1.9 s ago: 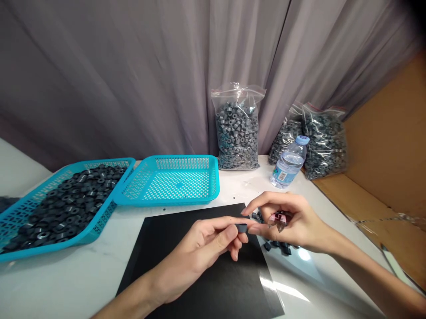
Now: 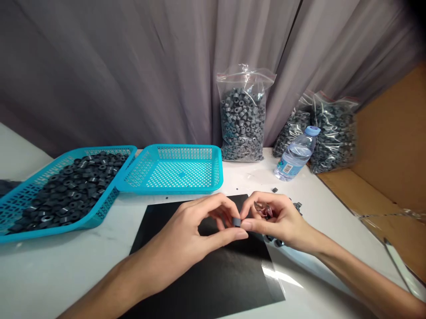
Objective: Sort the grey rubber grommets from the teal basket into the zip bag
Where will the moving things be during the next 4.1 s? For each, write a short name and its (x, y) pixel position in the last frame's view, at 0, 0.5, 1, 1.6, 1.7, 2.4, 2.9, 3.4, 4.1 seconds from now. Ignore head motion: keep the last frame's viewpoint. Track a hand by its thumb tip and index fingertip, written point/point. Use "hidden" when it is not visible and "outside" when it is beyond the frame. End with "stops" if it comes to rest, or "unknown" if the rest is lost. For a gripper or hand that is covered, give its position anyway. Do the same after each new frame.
small metal scissors with pinkish handles: (265, 211) (271, 208) (273, 206) (272, 202) (271, 202) (264, 205) (277, 207) (287, 191) (272, 219)
grey rubber grommet: (237, 222) (242, 219) (243, 217) (242, 216) (242, 214) (242, 213) hidden hidden hidden
grey rubber grommet: hidden hidden hidden hidden hidden hidden (168, 251) (198, 235) (237, 213)
left hand: (243, 231)/(239, 224) (248, 229)/(242, 215) (246, 224)/(237, 207) (241, 212)/(241, 198) (241, 211)/(240, 199) (243, 209)/(242, 211) (187, 233)/(180, 233) (201, 238)/(197, 242) (237, 205)/(244, 213)
right hand: (244, 230)/(242, 220) (248, 225)/(246, 214) (248, 224)/(244, 212) (248, 217)/(244, 215) (247, 217)/(244, 214) (247, 211)/(248, 215) (270, 217)/(276, 218) (273, 205)/(282, 205) (244, 219)/(242, 215)

